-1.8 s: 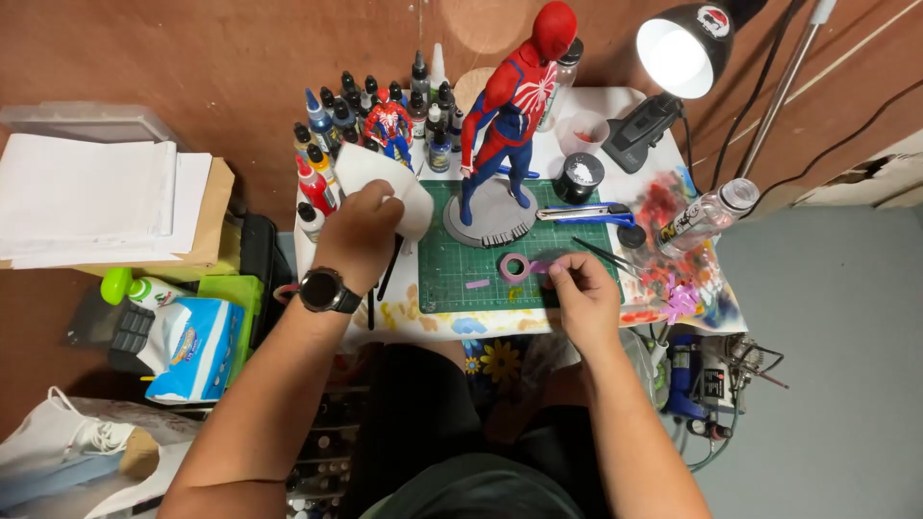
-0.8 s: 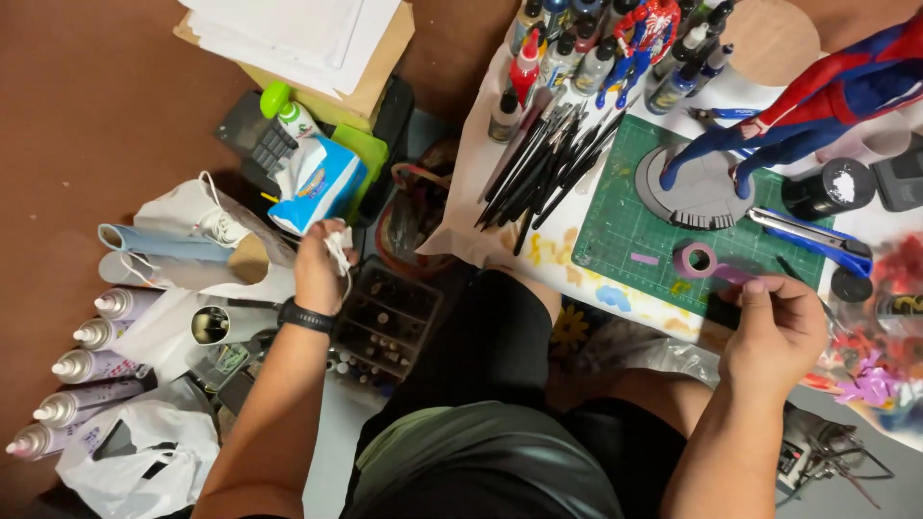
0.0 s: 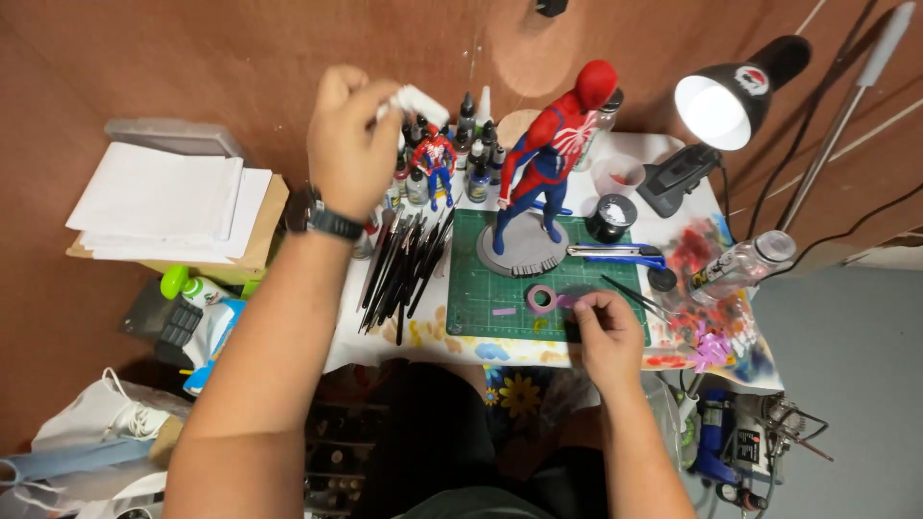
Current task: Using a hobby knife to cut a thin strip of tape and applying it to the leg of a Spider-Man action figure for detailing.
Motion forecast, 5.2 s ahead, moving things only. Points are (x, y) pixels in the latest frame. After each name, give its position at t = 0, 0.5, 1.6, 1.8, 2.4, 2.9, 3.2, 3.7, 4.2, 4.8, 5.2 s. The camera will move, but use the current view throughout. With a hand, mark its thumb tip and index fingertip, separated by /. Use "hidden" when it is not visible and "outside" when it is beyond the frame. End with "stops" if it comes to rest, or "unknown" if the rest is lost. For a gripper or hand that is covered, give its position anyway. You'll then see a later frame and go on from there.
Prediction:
white tissue: (418, 104) (482, 122) (476, 155) stops
purple masking tape roll: (541, 298) (541, 298) (541, 298) (547, 299) (501, 295) (507, 295) (511, 296) (512, 296) (496, 295) (488, 294) (487, 291)
left hand: (397, 106)/(403, 96) (444, 100)/(466, 110) (503, 294)/(502, 291) (547, 323)/(543, 307) (519, 290)/(495, 305) (519, 294)/(499, 301) (518, 293)/(500, 301) (522, 290)/(502, 298) (512, 288)/(485, 305) (508, 296)/(478, 297) (504, 301)/(478, 294)
right hand: (582, 305)/(578, 308) (581, 305)/(578, 308) (581, 303)/(584, 310) (583, 304)/(583, 308) (590, 290)/(593, 295) (589, 294)/(596, 296) (604, 305)/(620, 291) (550, 321)/(573, 289) (508, 331)/(522, 291) (604, 283)/(603, 277) (633, 263)/(628, 249)

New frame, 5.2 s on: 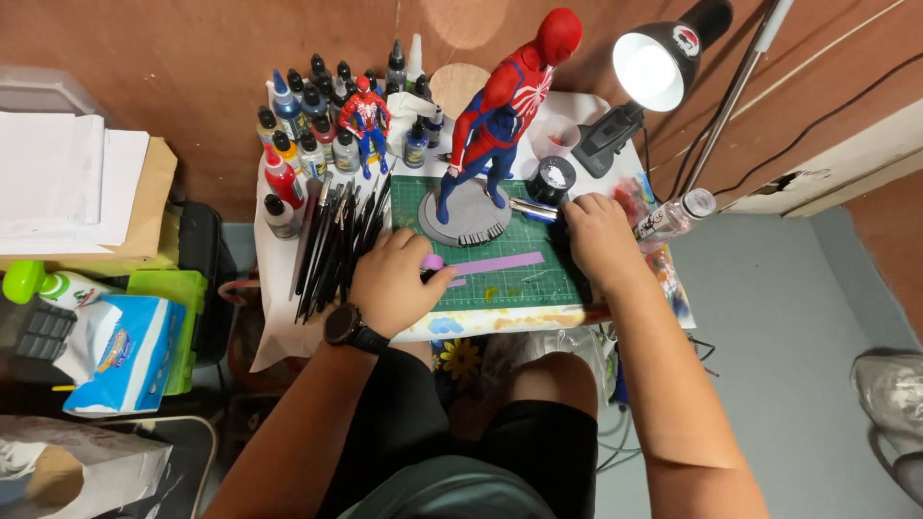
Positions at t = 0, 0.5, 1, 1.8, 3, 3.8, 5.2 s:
blue utility knife: (548, 212) (562, 281) (538, 301) (492, 320) (476, 304) (463, 303) (530, 255)
left hand: (452, 271)/(424, 267) (447, 270)/(428, 269) (442, 271)/(426, 270) (496, 342)/(486, 327) (435, 270)/(435, 256) (432, 268)/(434, 256) (387, 238)/(402, 217)
right hand: (569, 223)/(564, 209) (577, 316)/(565, 281) (553, 324)/(541, 317) (499, 365)/(482, 331) (487, 339)/(490, 313) (468, 340)/(472, 315) (556, 269)/(547, 247)

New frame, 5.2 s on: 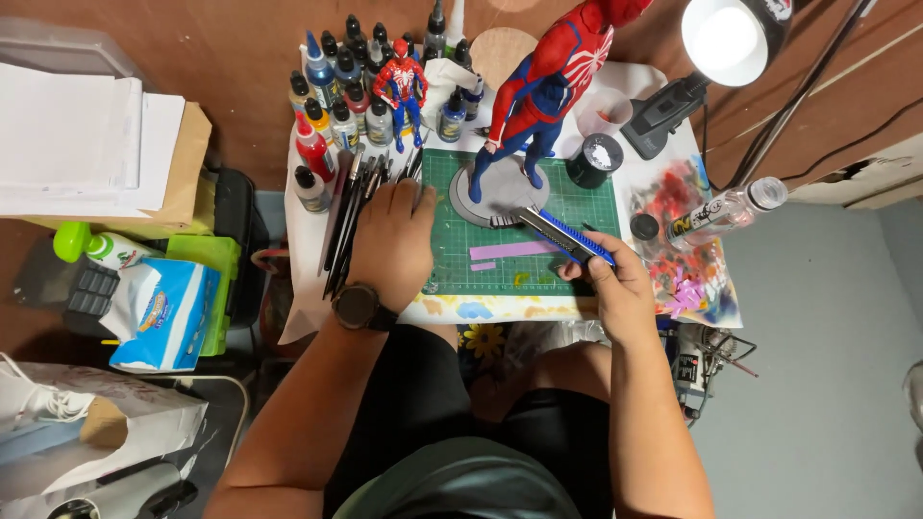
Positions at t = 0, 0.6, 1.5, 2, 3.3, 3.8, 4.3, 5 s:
blue utility knife: (568, 239) (568, 227) (525, 237) (527, 234) (581, 228) (605, 227) (629, 224) (649, 246)
left hand: (417, 214)/(433, 192) (496, 295)/(471, 250) (480, 279)/(462, 265) (479, 278)/(462, 265) (486, 282)/(463, 264) (484, 281)/(464, 265) (484, 279)/(465, 263) (503, 309)/(494, 296)
right hand: (595, 256)/(586, 231) (597, 241)/(590, 218) (549, 240)/(536, 224) (553, 234)/(537, 221) (608, 229)/(594, 215) (632, 227)/(619, 214) (659, 225)/(645, 211) (688, 278)/(687, 247)

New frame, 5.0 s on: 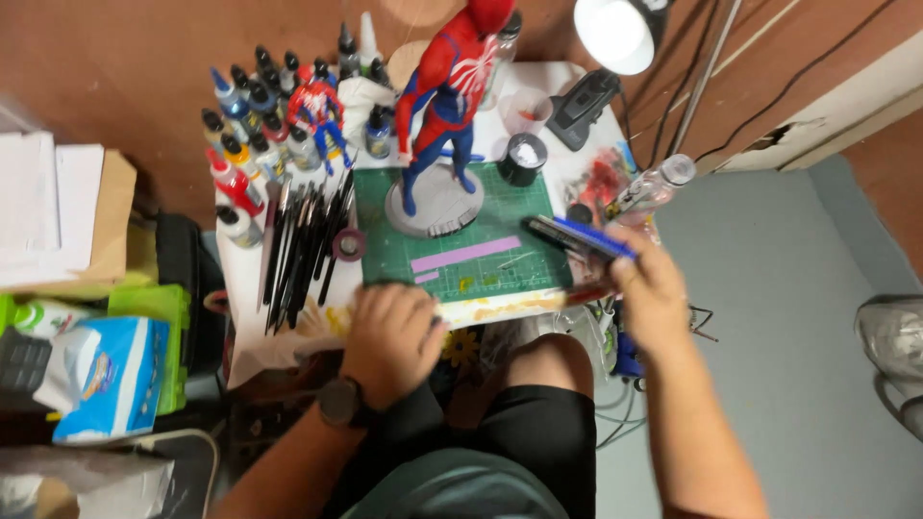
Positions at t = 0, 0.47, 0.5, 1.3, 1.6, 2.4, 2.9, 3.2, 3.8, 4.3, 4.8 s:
blue utility knife: (580, 238) (708, 390) (717, 394) (713, 411) (690, 403) (660, 404) (643, 403) (732, 363) (680, 373) (661, 376) (658, 376)
clear plastic bottle: (649, 189) (677, 204) (678, 204) (698, 155) (714, 160) outside outside outside hidden hidden hidden
black bottle cap: (580, 217) (580, 217) (580, 217) (580, 217) (580, 217) (637, 165) (628, 124) (620, 126) (616, 125) stops
left hand: (446, 319)/(436, 308) (641, 255)/(624, 190) (655, 246)/(633, 175) (630, 166)/(611, 136) (622, 179)/(592, 120) (648, 173)/(631, 150) (638, 134)/(623, 112) (645, 136)/(619, 103) (621, 131)/(622, 107) (619, 124)/(616, 104) (633, 132)/(610, 112)
right hand: (619, 263)/(614, 234) (644, 390)/(639, 365) (652, 395)/(648, 368) (659, 421)/(640, 385) (640, 419)/(619, 380) (618, 420)/(601, 380) (603, 418)/(584, 388) (632, 376)/(627, 344) (604, 387)/(598, 356) (597, 393)/(590, 364) (595, 397)/(590, 365)

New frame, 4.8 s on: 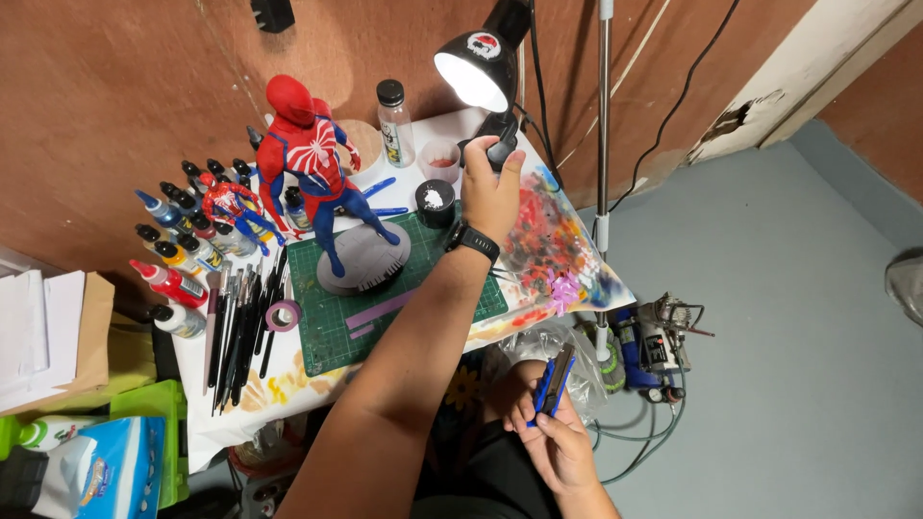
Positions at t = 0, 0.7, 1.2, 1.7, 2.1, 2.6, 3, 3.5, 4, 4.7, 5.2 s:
blue utility knife: (552, 383) (545, 384) (555, 384) (594, 300) (527, 242) (421, 283) stops
clear plastic bottle: hidden hidden (526, 176) (508, 175) (439, 249) (449, 324) (427, 396) (442, 404) (454, 370) (454, 398) (450, 418)
black bottle cap: (500, 156) (500, 155) (507, 158) (500, 151) (477, 204) (500, 276) (491, 333) (492, 350) (505, 314) (490, 346) (492, 354)
left hand: (516, 155)/(495, 141) (515, 158)/(501, 143) (491, 155)/(508, 143) (525, 177)/(498, 140) (508, 235)/(483, 184) (516, 315)/(506, 251) (519, 350)/(525, 270) (525, 365)/(555, 315) (530, 346)/(524, 254) (527, 351)/(547, 282) (518, 355)/(564, 322)
right hand: (538, 415)/(533, 383) (536, 417)/(528, 386) (535, 419)/(526, 388) (586, 324)/(595, 307) (538, 250)/(545, 235) (494, 284)/(522, 270) (517, 338)/(479, 322) (528, 348)/(493, 353) (518, 326)/(503, 292) (516, 348)/(488, 326) (532, 347)/(494, 333)

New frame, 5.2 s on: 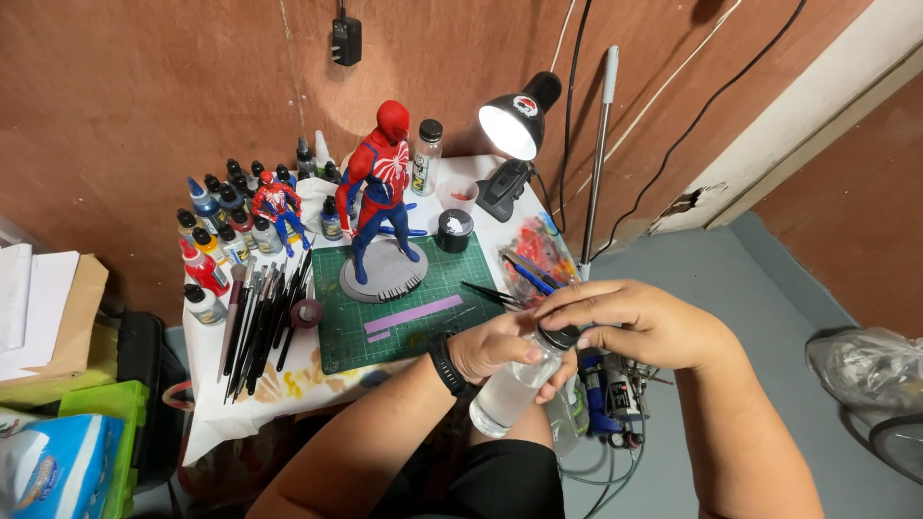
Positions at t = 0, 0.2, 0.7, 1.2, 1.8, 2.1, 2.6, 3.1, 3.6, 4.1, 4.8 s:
blue utility knife: (532, 272) (532, 272) (532, 272) (532, 272) (532, 272) (532, 272) (554, 277) (583, 274) (560, 304) (399, 301) (383, 305)
clear plastic bottle: (516, 386) (518, 382) (539, 332) (542, 335) (538, 311) (541, 302) (510, 212) (501, 197) (499, 211) stops
black bottle cap: (558, 334) (558, 331) (554, 311) (556, 317) (552, 293) (553, 283) (518, 196) (507, 183) stops
left hand: (547, 356)/(583, 334) (549, 361)/(585, 324) (552, 347)/(539, 253) (557, 355)/(545, 264) (558, 325)/(534, 236) (552, 321)/(545, 235) (535, 223)/(520, 181) (528, 208)/(507, 177) (493, 278)/(483, 293) (419, 355)/(418, 352) (416, 348)/(416, 351)
right hand: (573, 342)/(544, 327) (568, 338)/(539, 320) (549, 330)/(544, 292) (551, 332)/(540, 304) (550, 305)/(548, 276) (552, 297)/(551, 275) (547, 290)/(559, 274) (564, 302)/(581, 292) (579, 337)/(569, 322) (475, 347)/(472, 321) (464, 354)/(461, 329)

